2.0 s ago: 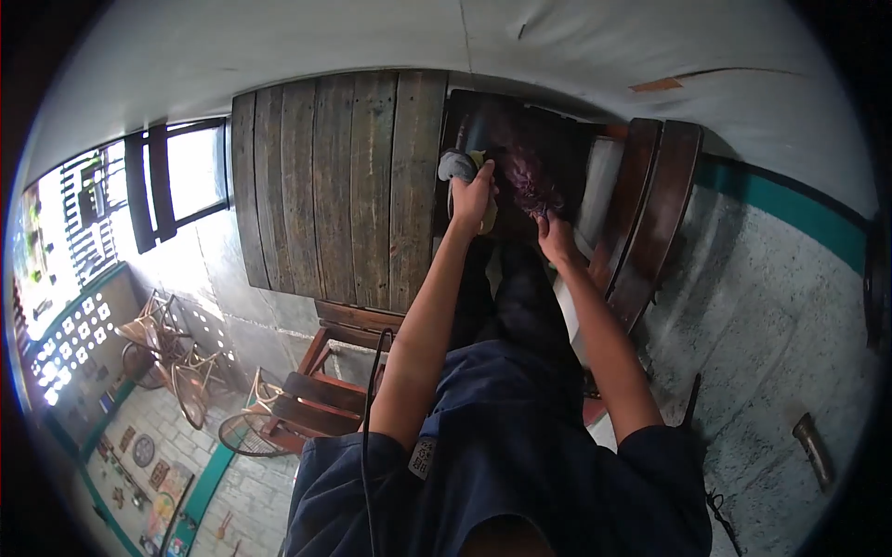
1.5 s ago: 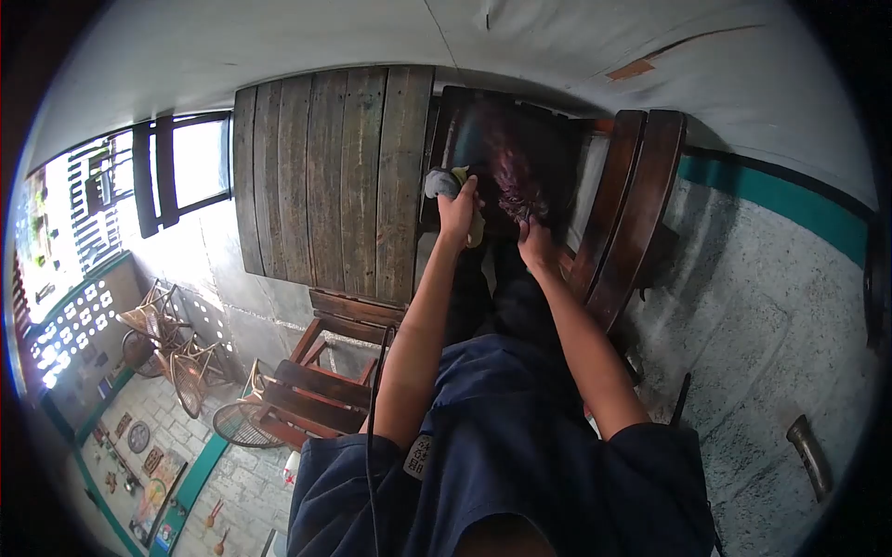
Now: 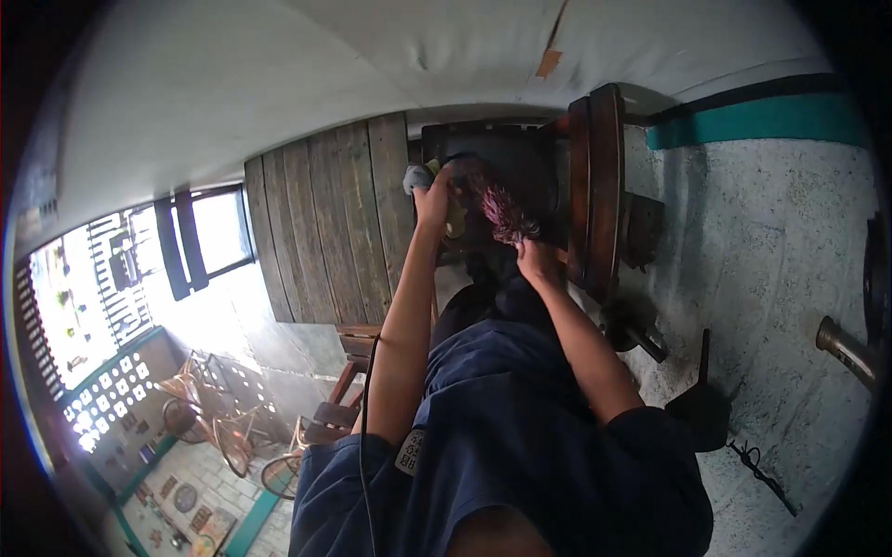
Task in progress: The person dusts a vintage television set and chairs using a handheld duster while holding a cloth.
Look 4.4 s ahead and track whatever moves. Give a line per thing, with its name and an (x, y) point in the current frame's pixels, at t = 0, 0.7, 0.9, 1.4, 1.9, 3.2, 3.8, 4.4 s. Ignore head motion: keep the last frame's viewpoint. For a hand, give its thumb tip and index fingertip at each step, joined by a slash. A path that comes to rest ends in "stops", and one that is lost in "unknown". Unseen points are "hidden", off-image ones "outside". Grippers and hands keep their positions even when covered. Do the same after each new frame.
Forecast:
maroon feather duster: (500, 207) (530, 200) (538, 217) (533, 252) (500, 243) (494, 271) (477, 219) (485, 160)
gray and yellow-green cloth bundle: (426, 184) (476, 155) (483, 168) (466, 231) (432, 238) (429, 307) (422, 273) (413, 186)
left hand: (449, 167)/(447, 174) (498, 146)/(492, 153) (508, 159)/(502, 167) (490, 222)/(485, 229) (451, 225)/(450, 233) (445, 291)/(447, 296) (436, 256)/(440, 265) (433, 170)/(436, 181)
right hand: (518, 242)/(525, 244) (530, 236)/(533, 240) (531, 249)/(534, 251) (528, 286)/(532, 289) (515, 268)/(519, 265) (527, 281)/(533, 276) (516, 239)/(522, 235) (508, 185)/(515, 185)

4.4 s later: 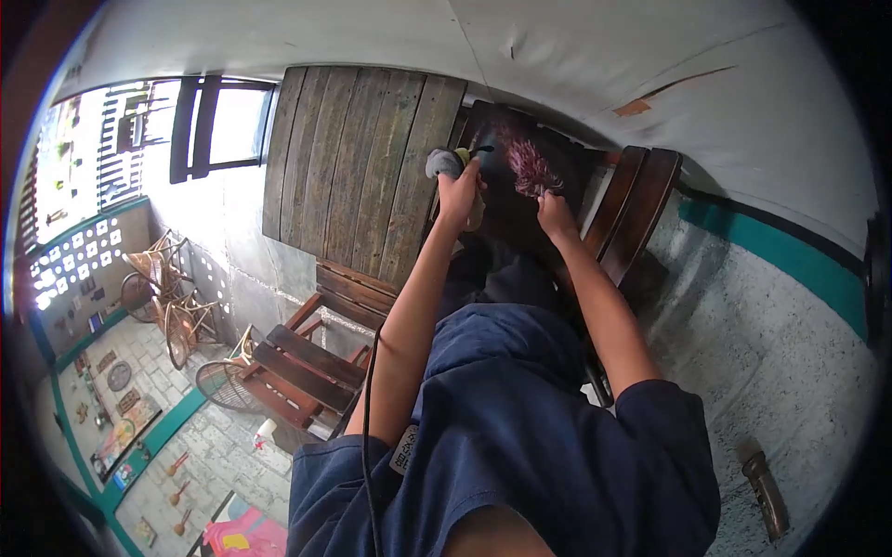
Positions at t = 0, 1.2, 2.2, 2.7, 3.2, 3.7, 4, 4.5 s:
maroon feather duster: (527, 163) (488, 254) (524, 293) (489, 301) (477, 301) (489, 303) (491, 289) (497, 232)
gray and yellow-green cloth bundle: (452, 166) (406, 204) (444, 284) (443, 271) (424, 279) (435, 280) (440, 270) (436, 221)
left hand: (478, 158)/(476, 171) (431, 196)/(428, 202) (470, 279)/(464, 283) (470, 271)/(464, 269) (449, 282)/(443, 282) (460, 287)/(455, 286) (465, 276)/(460, 276) (462, 219)/(457, 223)
right hand: (538, 196)/(544, 198) (504, 286)/(511, 283) (524, 327)/(527, 329) (494, 334)/(498, 335) (477, 331)/(481, 334) (483, 329)/(486, 329) (488, 320)/(492, 320) (500, 273)/(509, 264)

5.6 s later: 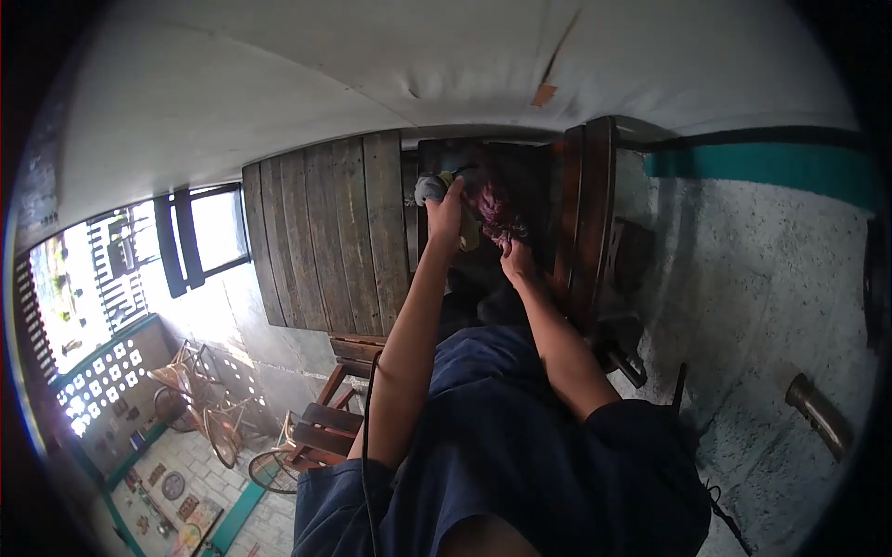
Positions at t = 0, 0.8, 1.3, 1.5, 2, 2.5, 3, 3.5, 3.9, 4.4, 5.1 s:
maroon feather duster: (495, 207) (471, 209) (516, 225) (524, 237) (512, 226) (466, 215) (462, 203) (465, 243) (468, 282) (462, 258) (466, 193)
gray and yellow-green cloth bundle: (439, 192) (426, 206) (433, 206) (444, 207) (438, 205) (403, 214) (394, 258) (395, 302) (410, 330) (408, 319) (395, 244)
left hand: (462, 178)/(459, 188) (451, 195)/(448, 200) (457, 194)/(453, 202) (470, 198)/(464, 206) (462, 195)/(457, 203) (421, 198)/(418, 205) (404, 238)/(408, 246) (404, 283)/(408, 288) (418, 315)/(422, 319) (417, 302)/(421, 307) (410, 224)/(414, 234)
right hand: (503, 242)/(508, 232) (482, 242)/(484, 238) (514, 262)/(523, 260) (522, 271)/(533, 269) (508, 255)/(511, 255) (488, 246)/(495, 249) (490, 225)/(497, 223) (500, 267)/(506, 263) (506, 297)/(512, 292) (500, 282)/(507, 277) (501, 207)/(509, 205)

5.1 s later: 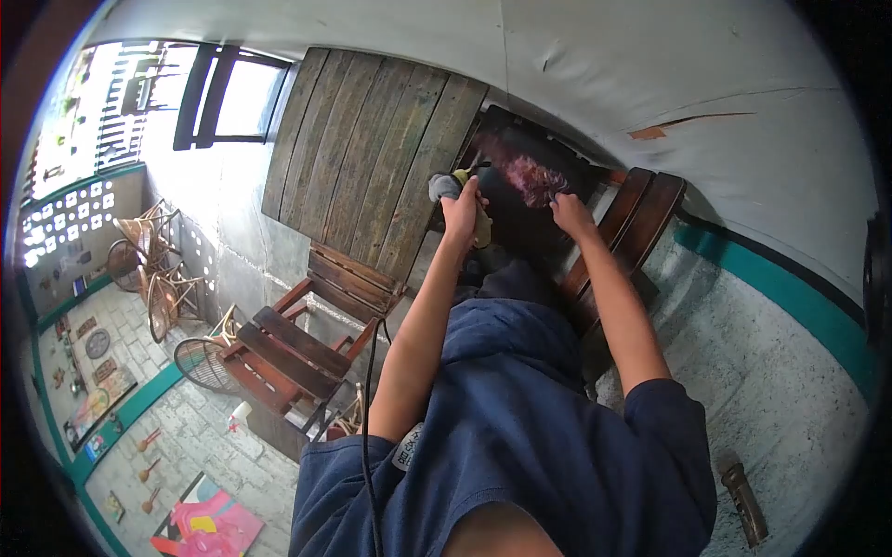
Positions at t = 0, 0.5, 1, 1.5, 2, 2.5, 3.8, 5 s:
maroon feather duster: (525, 174) (521, 213) (499, 252) (477, 275) (501, 235) (538, 180) (528, 193) (537, 281)
gray and yellow-green cloth bundle: (452, 188) (449, 204) (427, 242) (405, 269) (426, 231) (461, 163) (513, 144) (524, 229)
left hand: (475, 177)/(473, 188) (473, 192)/(473, 200) (449, 236)/(447, 241) (427, 264)/(425, 270) (448, 223)/(447, 229) (486, 156)/(482, 167) (541, 154)/(533, 157) (548, 240)/(540, 242)
right hand: (551, 203)/(558, 205) (554, 236)/(558, 237) (523, 286)/(530, 286) (499, 309)/(506, 305) (522, 265)/(528, 263) (550, 213)/(555, 216) (512, 224)/(515, 225) (521, 311)/(523, 316)

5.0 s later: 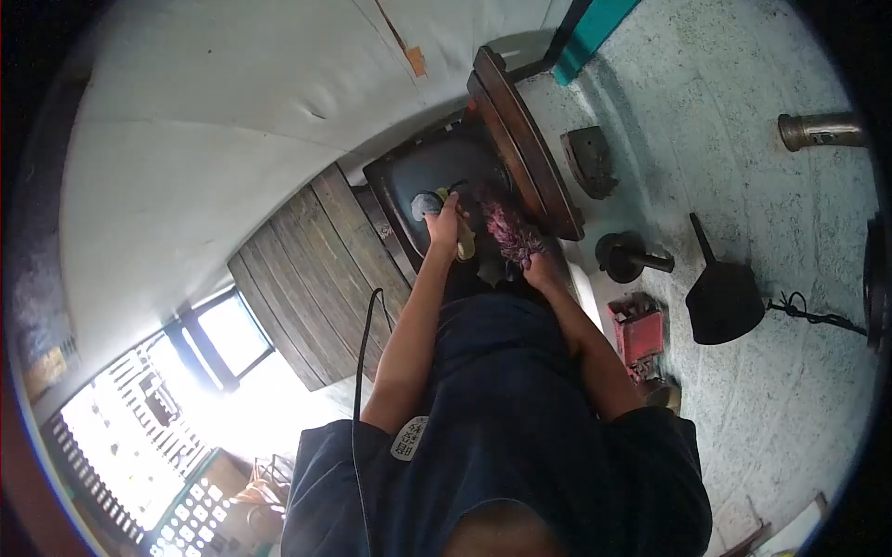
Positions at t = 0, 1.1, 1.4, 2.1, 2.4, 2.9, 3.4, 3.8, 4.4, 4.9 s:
maroon feather duster: (509, 228) (499, 285) (499, 295) (494, 283) (487, 255) (443, 213) (419, 195) (459, 174) (425, 175) (477, 187)
gray and yellow-green cloth bundle: (433, 209) (442, 318) (431, 328) (417, 311) (419, 290) (396, 245) (373, 236) (365, 187) (356, 174) (392, 173)
left hand: (455, 194)/(454, 203) (458, 303)/(455, 306) (448, 313)/(445, 317) (434, 294)/(433, 300) (435, 272)/(434, 278) (408, 223)/(408, 232) (380, 214)/(385, 221) (378, 166)/(379, 175) (367, 153)/(370, 162) (406, 154)/(406, 162)
right hand: (523, 259)/(531, 261) (510, 316)/(513, 307) (512, 318)/(516, 313) (502, 308)/(503, 299) (498, 285)/(504, 283) (478, 236)/(483, 235) (444, 207)/(453, 207) (460, 198)/(466, 197) (434, 204)/(442, 204) (491, 218)/(499, 215)

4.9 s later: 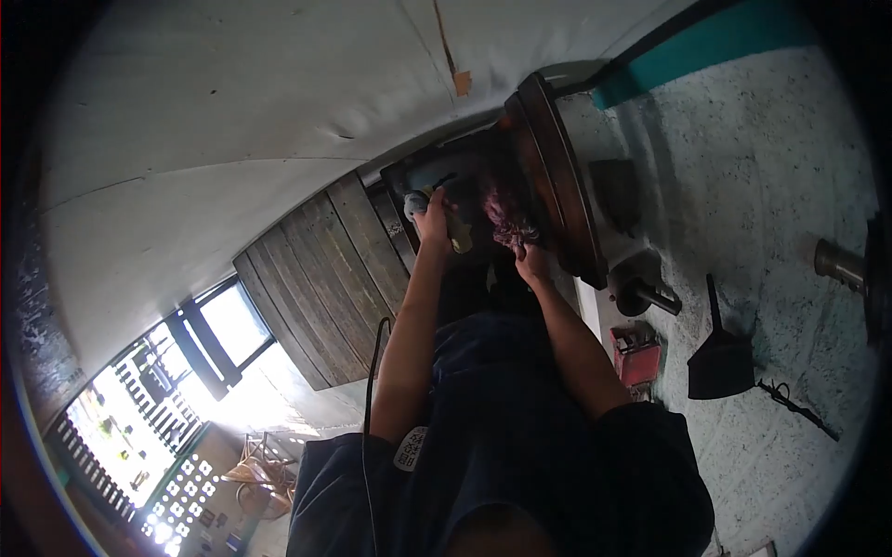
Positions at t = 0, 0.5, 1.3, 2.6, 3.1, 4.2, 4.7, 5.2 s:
maroon feather duster: (503, 213) (466, 229) (469, 258) (468, 291) (437, 228) (472, 262) (487, 276) (460, 224)
gray and yellow-green cloth bundle: (424, 206) (419, 239) (395, 308) (406, 327) (398, 306) (425, 328) (440, 345) (417, 298)
left hand: (440, 187)/(440, 195) (433, 217)/(431, 223) (402, 287)/(404, 292) (417, 314)/(419, 317) (401, 285)/(407, 289) (424, 309)/(431, 312) (439, 327)/(446, 330) (420, 278)/(425, 281)
right hand: (515, 247)/(522, 243) (491, 250)/(493, 243) (502, 278)/(508, 271) (499, 306)/(504, 297) (472, 238)/(476, 230) (512, 259)/(511, 247) (528, 271)/(528, 259) (505, 228)/(505, 216)

